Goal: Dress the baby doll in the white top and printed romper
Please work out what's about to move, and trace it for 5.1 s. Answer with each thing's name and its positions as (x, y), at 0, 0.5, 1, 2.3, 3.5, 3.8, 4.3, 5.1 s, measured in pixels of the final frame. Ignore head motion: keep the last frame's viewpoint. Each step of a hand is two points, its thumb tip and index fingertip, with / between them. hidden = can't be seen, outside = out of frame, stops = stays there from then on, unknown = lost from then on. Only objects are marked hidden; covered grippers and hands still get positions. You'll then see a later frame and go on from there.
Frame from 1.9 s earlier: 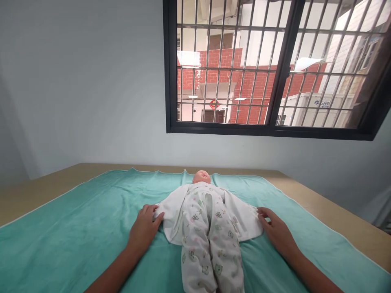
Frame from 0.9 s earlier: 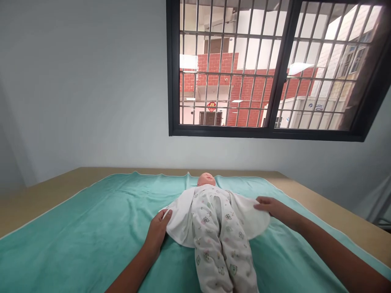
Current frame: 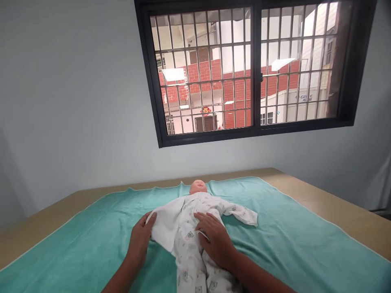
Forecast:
left hand: (157, 213)/(159, 209) (216, 239)/(219, 239) (194, 193)/(195, 194) (195, 190)/(195, 192) (200, 190)/(198, 197) (198, 194)/(197, 195) (195, 195)/(194, 192) (196, 200)/(194, 194)
right hand: (205, 236)/(196, 233) (226, 199)/(221, 204) (209, 218)/(204, 210) (198, 190)/(199, 193) (199, 194)/(199, 193) (202, 193)/(202, 192) (199, 196)/(198, 197) (198, 198)/(198, 198)

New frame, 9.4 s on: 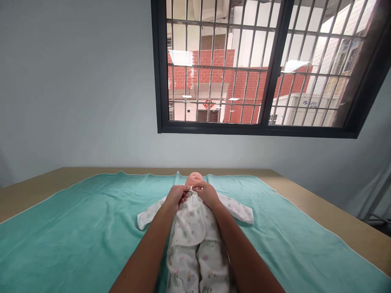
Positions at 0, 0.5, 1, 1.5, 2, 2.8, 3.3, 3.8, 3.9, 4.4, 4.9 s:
left hand: (192, 187)/(190, 190) (194, 187)/(190, 186) (195, 189)/(192, 190) (195, 197)/(194, 199) (197, 192)/(194, 195) (197, 189)/(195, 191) (195, 195)/(194, 188) (195, 192)/(194, 188) stops
right hand: (195, 188)/(192, 189) (198, 187)/(195, 187) (198, 191)/(200, 193) (196, 198)/(199, 198) (199, 190)/(201, 194) (200, 191)/(200, 194) (198, 197)/(198, 194) stops

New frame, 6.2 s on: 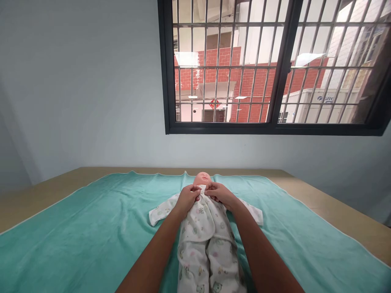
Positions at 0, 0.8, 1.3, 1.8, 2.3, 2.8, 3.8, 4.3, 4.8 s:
left hand: (202, 191)/(202, 191) (207, 232)/(207, 219) (197, 233)/(199, 238) (198, 214)/(200, 215) (207, 211)/(204, 216) (206, 210)/(205, 218) (207, 211)/(204, 220) (211, 215)/(205, 221) (205, 217)/(203, 222)
right hand: (206, 193)/(208, 192) (212, 233)/(214, 230) (221, 230)/(220, 231) (210, 224)/(215, 225) (210, 219)/(213, 219) (212, 215)/(215, 220) (211, 217)/(209, 216) (208, 227)/(208, 215) (215, 220)/(208, 213)

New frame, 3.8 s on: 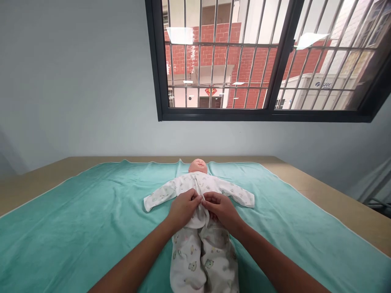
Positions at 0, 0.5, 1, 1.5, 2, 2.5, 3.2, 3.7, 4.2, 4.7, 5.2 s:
right hand: (204, 201)/(202, 201) (201, 210)/(201, 199) (208, 203)/(202, 198) (208, 204)/(201, 197) (209, 204)/(202, 195) (209, 203)/(202, 195) (208, 208)/(199, 204) (208, 202)/(203, 198) (204, 200)/(200, 199) stops

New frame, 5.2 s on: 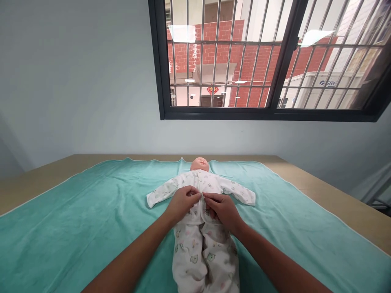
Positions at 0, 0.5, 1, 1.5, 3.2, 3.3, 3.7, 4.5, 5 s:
left hand: (201, 195)/(200, 197) (199, 191)/(198, 196) (200, 196)/(200, 197) (161, 183)/(157, 186) (142, 190)/(137, 182) (140, 190)/(136, 182) (159, 186)/(163, 180) (195, 221)/(196, 227) (189, 229)/(191, 235)
right hand: (207, 198)/(201, 197) (206, 200)/(201, 198) (206, 203)/(200, 205) (244, 187)/(244, 188) (257, 191)/(257, 179) (258, 192)/(259, 179) (253, 186)/(252, 180) (209, 221)/(212, 227) (199, 274)/(208, 262)

